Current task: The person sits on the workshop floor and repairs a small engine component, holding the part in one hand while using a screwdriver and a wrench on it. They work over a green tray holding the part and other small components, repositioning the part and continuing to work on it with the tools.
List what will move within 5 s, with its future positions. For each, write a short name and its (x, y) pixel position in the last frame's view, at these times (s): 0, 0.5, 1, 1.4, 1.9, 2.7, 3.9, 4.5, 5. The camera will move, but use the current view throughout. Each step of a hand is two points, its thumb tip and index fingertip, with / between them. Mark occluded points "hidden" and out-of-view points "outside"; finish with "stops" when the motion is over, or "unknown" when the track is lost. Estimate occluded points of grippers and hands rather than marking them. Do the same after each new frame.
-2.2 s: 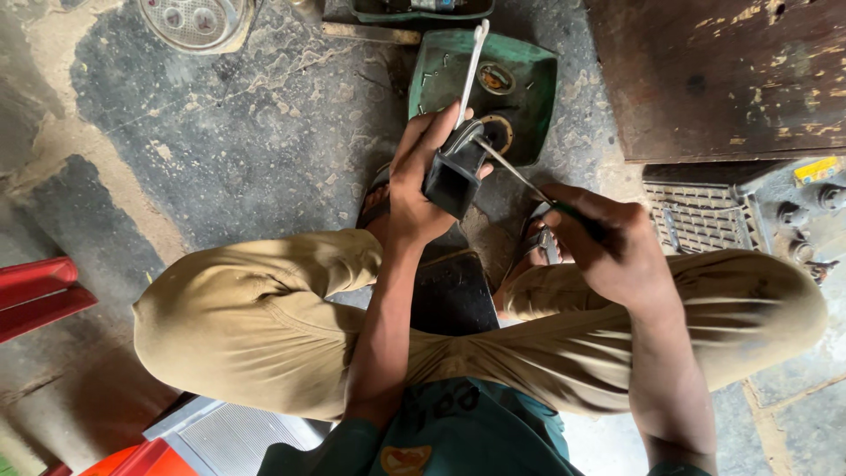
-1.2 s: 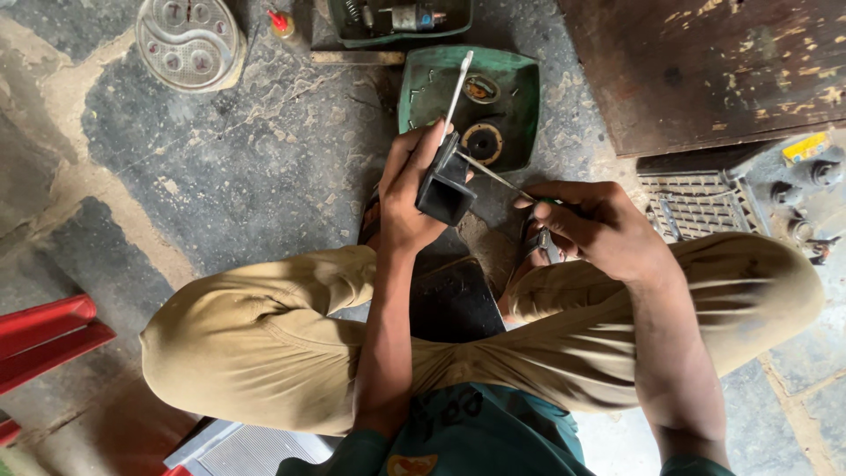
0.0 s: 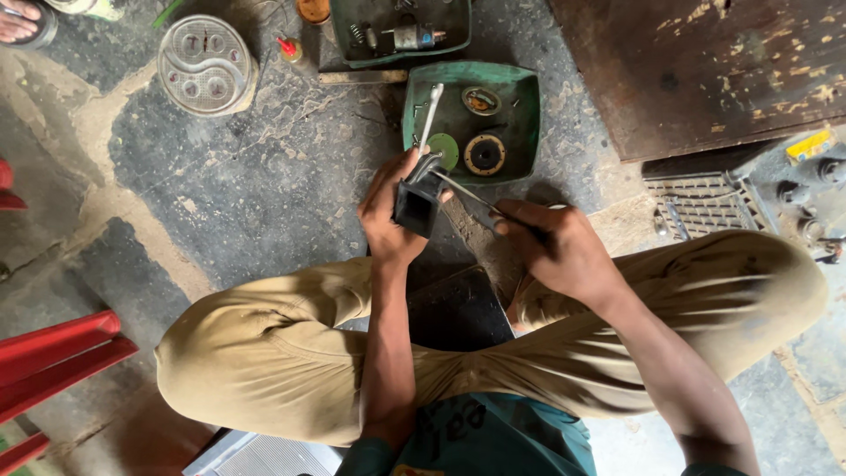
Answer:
black snail-shaped horn component: (419, 196) (417, 192) (410, 181) (418, 170) (409, 163) (409, 159) (401, 164) (444, 165) (468, 168)
small silver wrench: (430, 119) (428, 120) (418, 103) (430, 98) (415, 100) (417, 91) (387, 97) (422, 99) (424, 124)
green-handled screwdriver: (492, 209) (483, 208) (494, 183) (492, 176) (478, 173) (492, 166) (500, 175) (503, 116) (506, 117)
left hand: (450, 188)/(416, 146) (445, 191)/(415, 147) (438, 179)/(406, 138) (439, 167)/(414, 126) (433, 166)/(410, 124) (430, 158)/(402, 115) (432, 163)/(393, 121) (471, 177)/(405, 114) (432, 184)/(418, 112)
right hand: (512, 230)/(496, 207) (509, 231)/(496, 198) (513, 203)/(489, 177) (499, 186)/(495, 170) (490, 190)/(473, 159) (496, 177)/(498, 186) (499, 201)/(504, 186) (478, 154)/(468, 119) (486, 165)/(480, 123)

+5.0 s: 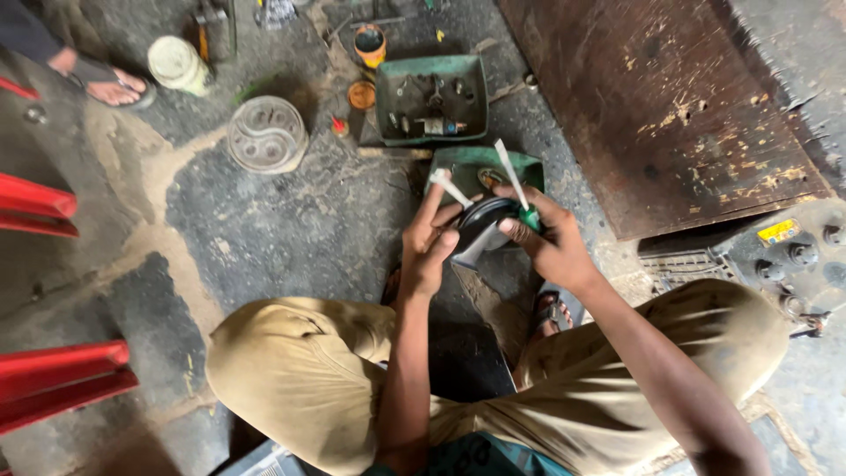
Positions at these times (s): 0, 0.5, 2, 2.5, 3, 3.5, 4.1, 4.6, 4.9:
black snail-shaped horn component: (485, 227) (478, 228) (496, 226) (479, 203) (456, 201) (455, 204) (457, 208) (452, 208) (450, 203)
small silver wrench: (452, 189) (429, 197) (443, 229) (423, 228) (408, 231) stops
green-handled screwdriver: (518, 189) (498, 210) (510, 190) (508, 219) (496, 256) (491, 247) (495, 253) (487, 247) (496, 248)
left hand: (456, 235)/(447, 181) (443, 205)/(462, 205) (489, 226)/(481, 209) (489, 224)/(459, 209) (472, 221)/(435, 205) (474, 222)/(438, 206) (474, 228)/(439, 213) (468, 224)/(435, 214) (468, 221)/(432, 211)
right hand: (501, 227)/(497, 193) (493, 234)/(490, 195) (498, 221)/(500, 187) (503, 252)/(503, 226) (509, 279)/(494, 243) (515, 286)/(496, 248) (504, 272)/(490, 249) (500, 266)/(492, 240) (509, 263)/(510, 249)

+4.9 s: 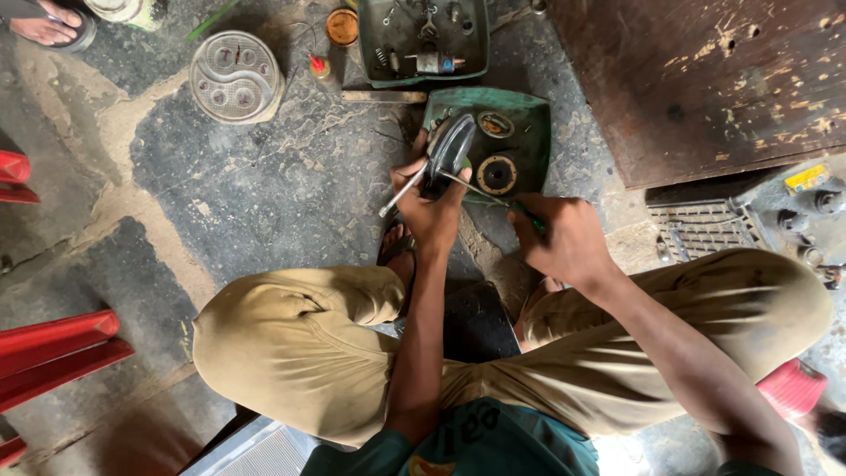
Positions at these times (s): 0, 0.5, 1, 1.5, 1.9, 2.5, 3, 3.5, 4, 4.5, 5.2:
right hand: (515, 218)/(515, 203) (507, 220)/(507, 198) (517, 220)/(515, 197) (515, 215)/(511, 198) (517, 213)/(509, 186) (520, 209)/(511, 199) (517, 224)/(517, 198) (521, 226)/(511, 205) (522, 232)/(513, 198) (537, 229)/(519, 197) (519, 224)/(533, 194)

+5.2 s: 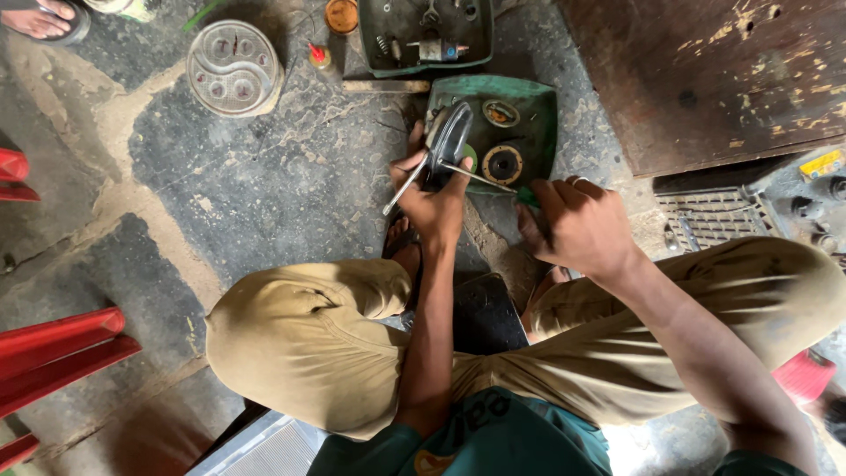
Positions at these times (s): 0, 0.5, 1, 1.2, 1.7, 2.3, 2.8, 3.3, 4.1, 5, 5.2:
right hand: (526, 214)/(540, 184) (525, 208)/(536, 191) (527, 212)/(530, 198) (529, 211)/(533, 188) (523, 214)/(537, 188) (540, 211)/(538, 198) (538, 216)/(535, 204) (536, 209)/(534, 199) (520, 214)/(532, 188) stops

